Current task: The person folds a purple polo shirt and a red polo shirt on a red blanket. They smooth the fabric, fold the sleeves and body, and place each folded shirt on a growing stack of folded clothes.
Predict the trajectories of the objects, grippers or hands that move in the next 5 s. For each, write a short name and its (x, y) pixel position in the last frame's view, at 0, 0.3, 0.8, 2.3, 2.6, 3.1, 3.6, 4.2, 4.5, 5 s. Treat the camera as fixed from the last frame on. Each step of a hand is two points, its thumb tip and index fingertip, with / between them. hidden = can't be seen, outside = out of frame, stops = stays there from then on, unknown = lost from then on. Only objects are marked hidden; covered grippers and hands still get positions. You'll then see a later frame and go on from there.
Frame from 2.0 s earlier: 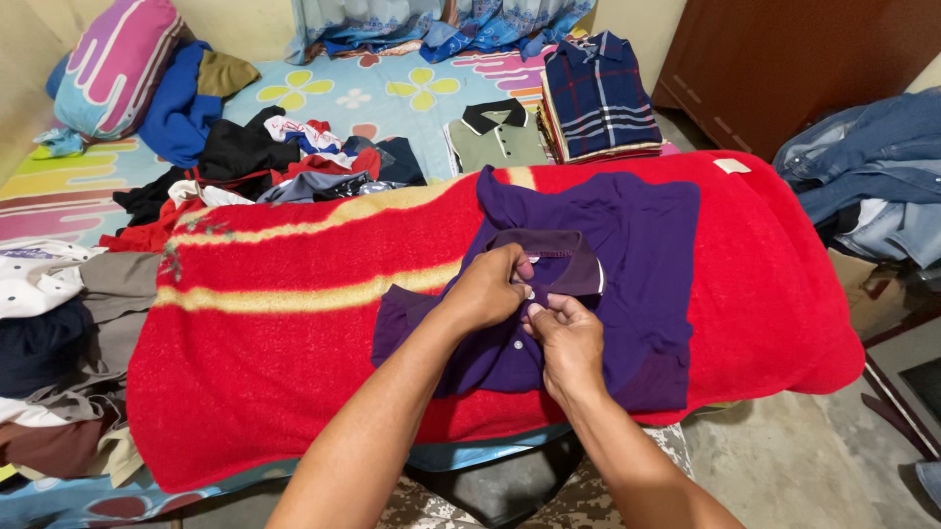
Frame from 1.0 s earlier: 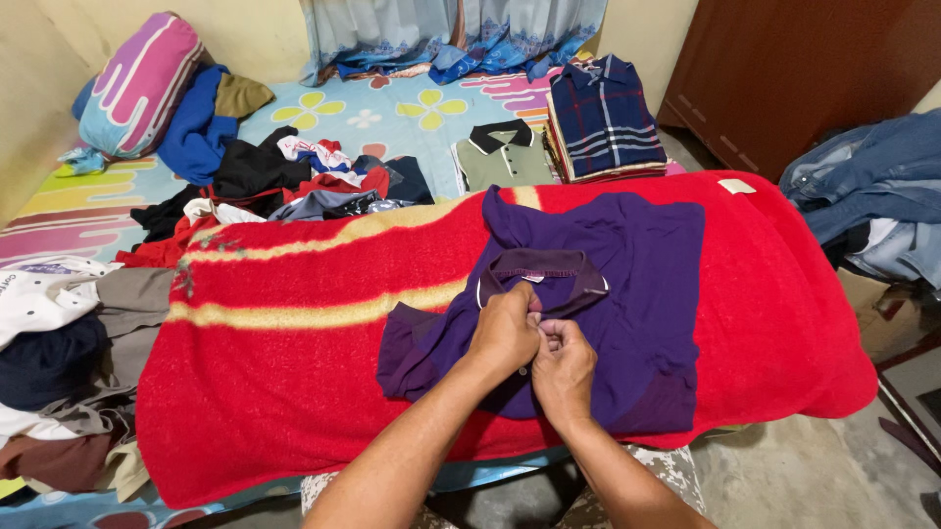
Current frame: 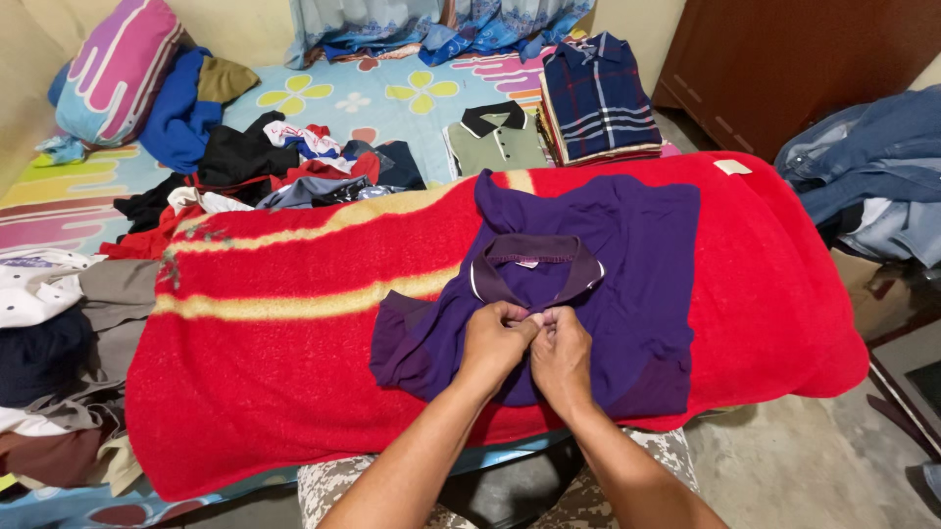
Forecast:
purple polo shirt: (566, 291) (566, 296) (563, 295) (565, 300) (562, 299) (564, 301) (566, 298) (565, 296) (567, 293) (542, 324)
left hand: (535, 322)/(526, 318) (538, 317)/(531, 323) (531, 316)/(536, 321) (485, 297)/(470, 273) (472, 310)/(458, 292) (444, 285)/(446, 264) (590, 325)/(569, 296) (506, 287)/(493, 254) (505, 312)/(504, 293) (397, 348)/(382, 364)
right hand: (538, 320)/(543, 323) (537, 323)/(544, 325) (541, 322)/(538, 321) (593, 313)/(585, 312) (606, 310)/(625, 277) (582, 310)/(586, 292) (589, 307)/(586, 264) (573, 334)/(579, 277) (528, 405)/(515, 364) (557, 261)/(566, 228)

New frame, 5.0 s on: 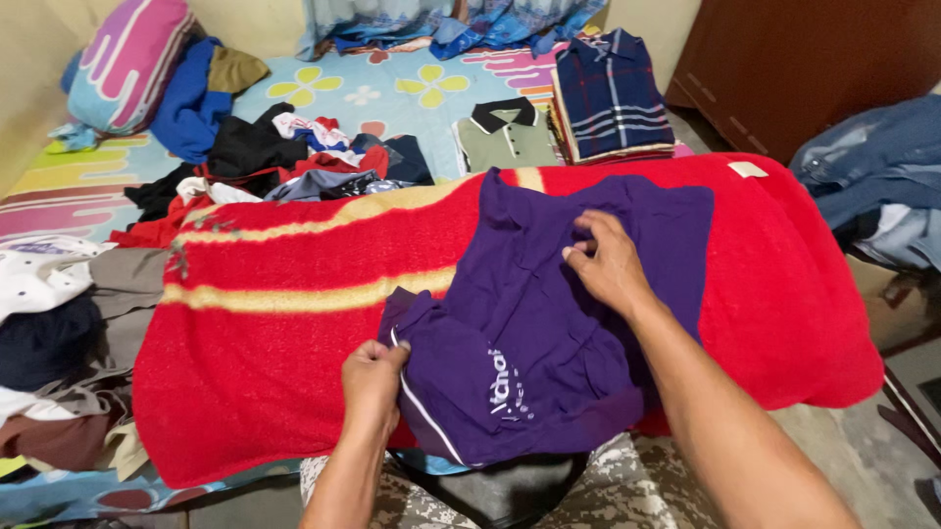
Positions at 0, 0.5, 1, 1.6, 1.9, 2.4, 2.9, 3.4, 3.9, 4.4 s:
purple polo shirt: (551, 316) (540, 321) (514, 244) (549, 257) (528, 250) (496, 270) (497, 271) (533, 276) (531, 291) (500, 292)
left hand: (405, 338)/(390, 352) (431, 352)/(429, 338) (333, 197)/(320, 188) (397, 254)/(362, 225) (335, 273)/(313, 254) (315, 311)/(277, 316) (375, 381)/(383, 373) (323, 371)/(334, 374) (283, 363)/(281, 380) (239, 290)/(229, 302)
right hand: (568, 252)/(578, 219) (517, 237)/(526, 212) (640, 141)/(643, 127) (701, 194)/(731, 188) (695, 219)/(732, 194) (647, 232)/(713, 180) (739, 258)/(753, 244) (781, 321)/(809, 303) (770, 342)/(771, 322) (724, 280)/(747, 283)

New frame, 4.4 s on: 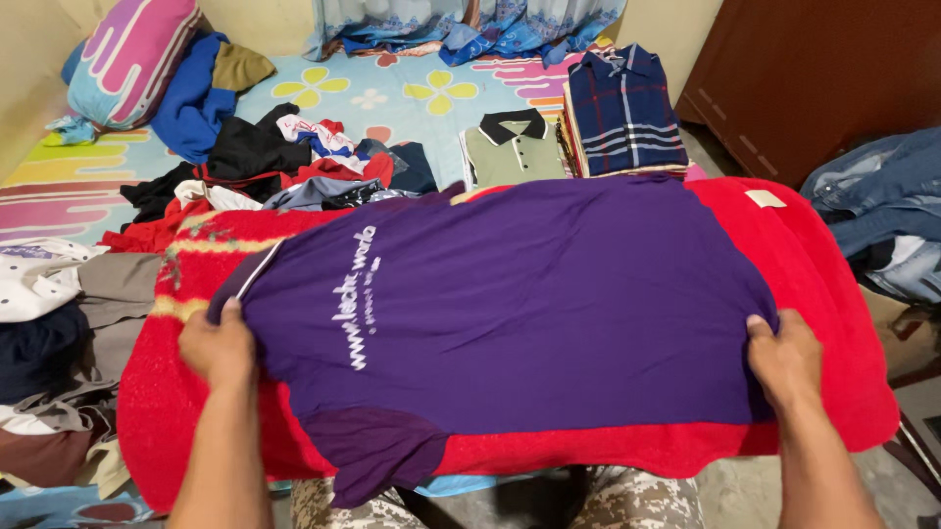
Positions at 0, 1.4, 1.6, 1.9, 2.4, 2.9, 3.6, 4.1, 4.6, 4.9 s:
purple polo shirt: (515, 316) (518, 292) (519, 289) (520, 292) (521, 302) (535, 296) (516, 295) (506, 294) (534, 298) (534, 300)
left hand: (243, 301)/(232, 312) (332, 176)/(315, 179) (385, 207)/(363, 186) (494, 285)/(487, 255) (377, 273)/(354, 247) (554, 230)/(551, 212) (495, 208)/(480, 192) (636, 306)/(643, 269) (499, 252)/(495, 227) (437, 256)/(424, 230)
right hand: (750, 317)/(773, 320) (696, 172)/(717, 180) (685, 179)/(711, 167) (555, 264)/(570, 225) (718, 259)/(751, 238) (769, 245)/(782, 259) (644, 208)/(664, 185) (701, 180)/(717, 166) (569, 272)/(586, 229) (666, 300)/(698, 265)

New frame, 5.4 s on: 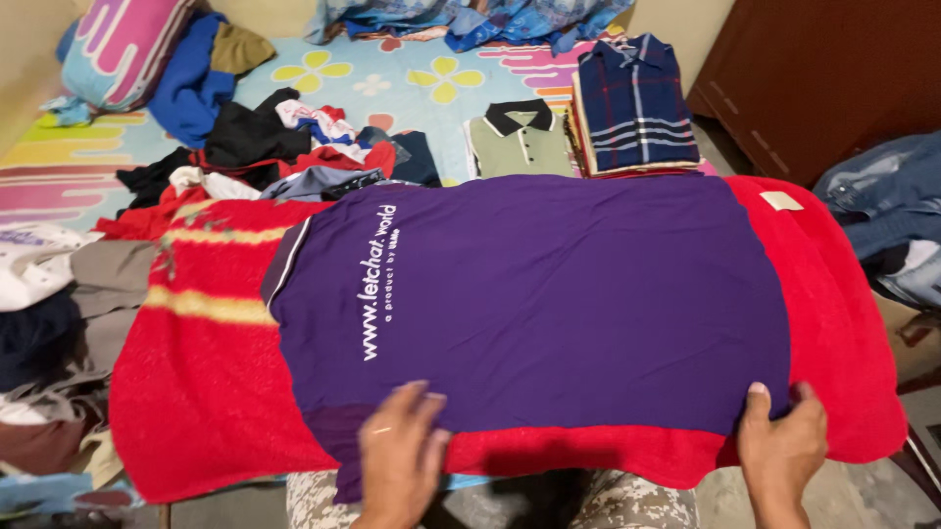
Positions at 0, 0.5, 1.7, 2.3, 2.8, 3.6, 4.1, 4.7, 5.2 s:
purple polo shirt: (529, 309) (541, 317) (542, 274) (542, 257) (526, 263) (536, 263) (536, 261) (533, 271) (533, 272)
left hand: (439, 430)/(426, 393) (366, 481)/(367, 471) (304, 272)/(329, 268) (346, 206)/(373, 205) (251, 312)/(258, 304) (320, 312)/(303, 311) (326, 318)/(316, 311) (309, 340)/(299, 333) (397, 272)/(394, 250)
right hand: (760, 388)/(802, 388) (801, 421)/(812, 420) (832, 274)/(803, 252) (783, 252)/(771, 239) (749, 286)/(772, 265) (749, 287)/(768, 269) (750, 290)/(764, 278) (787, 323)/(786, 309) (745, 284)/(738, 250)

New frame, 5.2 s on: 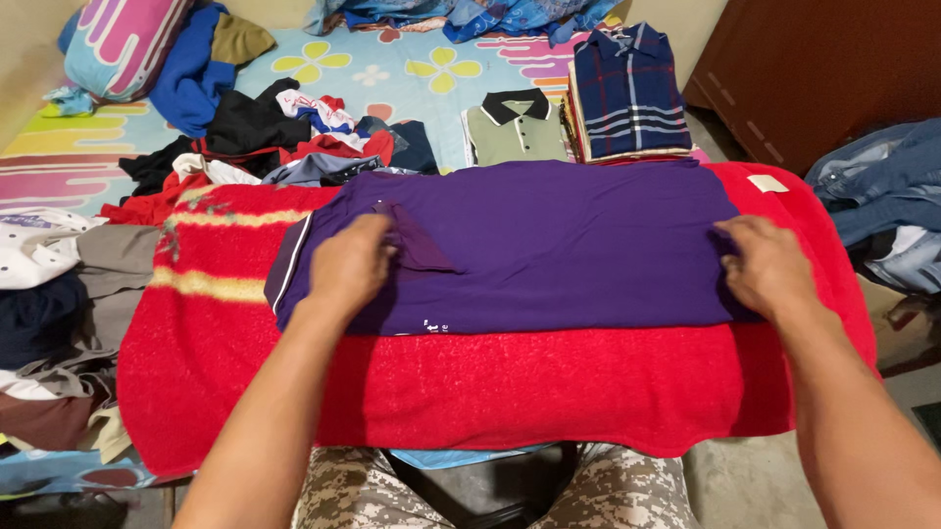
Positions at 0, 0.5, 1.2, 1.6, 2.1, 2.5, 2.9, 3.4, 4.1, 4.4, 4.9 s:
purple polo shirt: (522, 250) (519, 242) (518, 242) (519, 244) (515, 245) (538, 248) (515, 246) (521, 243) (520, 242) (525, 236) (511, 226)
left hand: (390, 250)/(386, 229) (400, 230)/(405, 221) (511, 321)/(512, 307) (512, 330)/(512, 323) (585, 351)/(591, 306) (528, 349)/(522, 302) (297, 318)/(286, 302) (314, 302)/(301, 298) (418, 315)/(412, 310) (442, 309)/(453, 279) (379, 250)/(396, 247)
right hand: (727, 260)/(720, 227) (733, 227)/(737, 218) (604, 318)/(590, 287) (729, 319)/(715, 282) (760, 288)/(774, 276) (602, 292)/(602, 257) (480, 309)/(482, 286) (430, 299)/(415, 284) (459, 220)/(474, 196) (454, 212)/(472, 193) (418, 209)/(427, 198)

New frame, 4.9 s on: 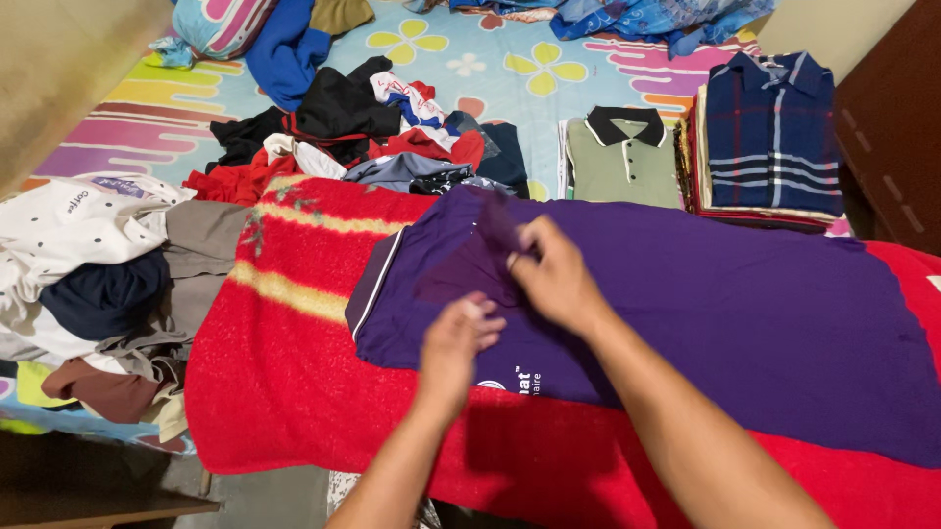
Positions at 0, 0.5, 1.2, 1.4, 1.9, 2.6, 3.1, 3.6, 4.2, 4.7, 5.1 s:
purple polo shirt: (625, 306) (627, 314) (633, 323) (629, 322) (633, 325) (623, 349) (619, 345) (616, 342) (622, 341) (598, 345) (603, 344)
left hand: (467, 304)/(482, 295) (439, 311)/(438, 311) (456, 411)/(486, 352) (454, 384)/(479, 339) (435, 365)/(464, 330) (449, 433)/(480, 388) (677, 458)/(707, 421) (679, 485)/(714, 453) (444, 250)/(437, 240) (387, 242)/(387, 248) (405, 249)/(385, 254)
right hand: (517, 260)/(530, 250) (535, 337)/(520, 331) (716, 340)/(721, 315) (843, 357)/(909, 336) (885, 370)/(925, 319) (889, 412)/(922, 366) (892, 472)/(928, 411) (918, 469)/outside (823, 330)/(839, 309) (805, 268)/(811, 260) (806, 268)/(813, 259)

